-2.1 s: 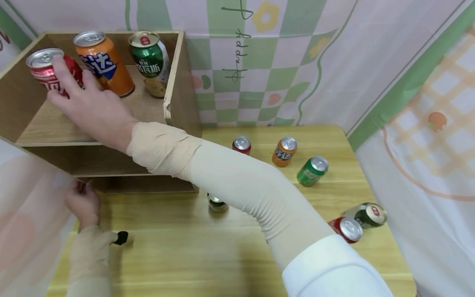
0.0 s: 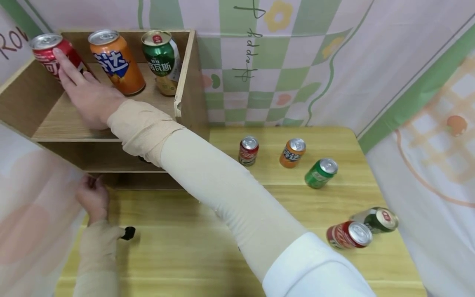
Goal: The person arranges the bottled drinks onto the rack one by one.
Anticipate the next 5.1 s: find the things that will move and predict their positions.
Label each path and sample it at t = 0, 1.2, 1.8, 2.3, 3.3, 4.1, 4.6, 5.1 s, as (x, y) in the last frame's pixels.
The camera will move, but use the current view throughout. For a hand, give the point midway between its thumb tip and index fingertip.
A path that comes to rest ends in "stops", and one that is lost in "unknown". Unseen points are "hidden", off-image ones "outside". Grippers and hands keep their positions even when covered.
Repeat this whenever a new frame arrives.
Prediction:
right hand: (83, 87) (188, 119) (312, 157) (381, 199) (366, 234) (365, 234) (363, 233) (363, 224)

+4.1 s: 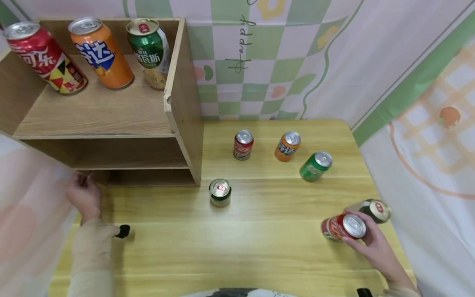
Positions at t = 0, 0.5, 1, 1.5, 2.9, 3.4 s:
red cola can with blue and white pattern: (343, 227) (342, 227) (340, 221) (351, 188) hidden hidden
right hand: (357, 225) (355, 224) (355, 215) (367, 180) unknown

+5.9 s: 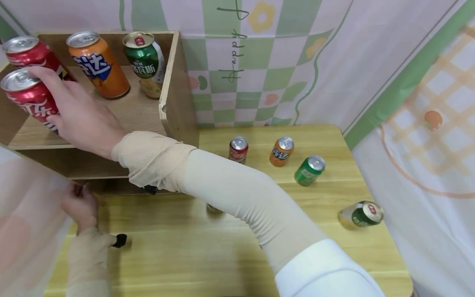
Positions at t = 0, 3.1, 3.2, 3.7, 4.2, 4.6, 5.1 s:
red cola can with blue and white pattern: (39, 102) (29, 105) stops
right hand: (48, 94) (256, 116) (277, 123) (367, 164) (392, 195) (387, 208) (384, 213)

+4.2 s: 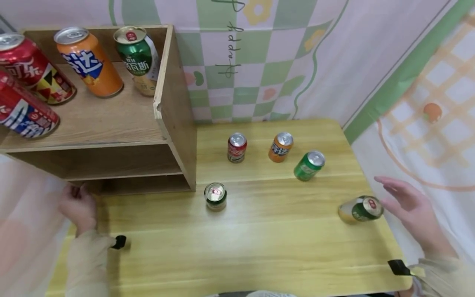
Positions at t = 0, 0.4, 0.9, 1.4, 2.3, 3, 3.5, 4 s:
green and gold kvass can: (361, 210) (361, 210) (359, 211) (358, 210) (358, 212) (362, 195) (365, 179) (359, 159)
right hand: (390, 190) (385, 202) (382, 207) (376, 206) (377, 205) (379, 184) (383, 166) (377, 142)

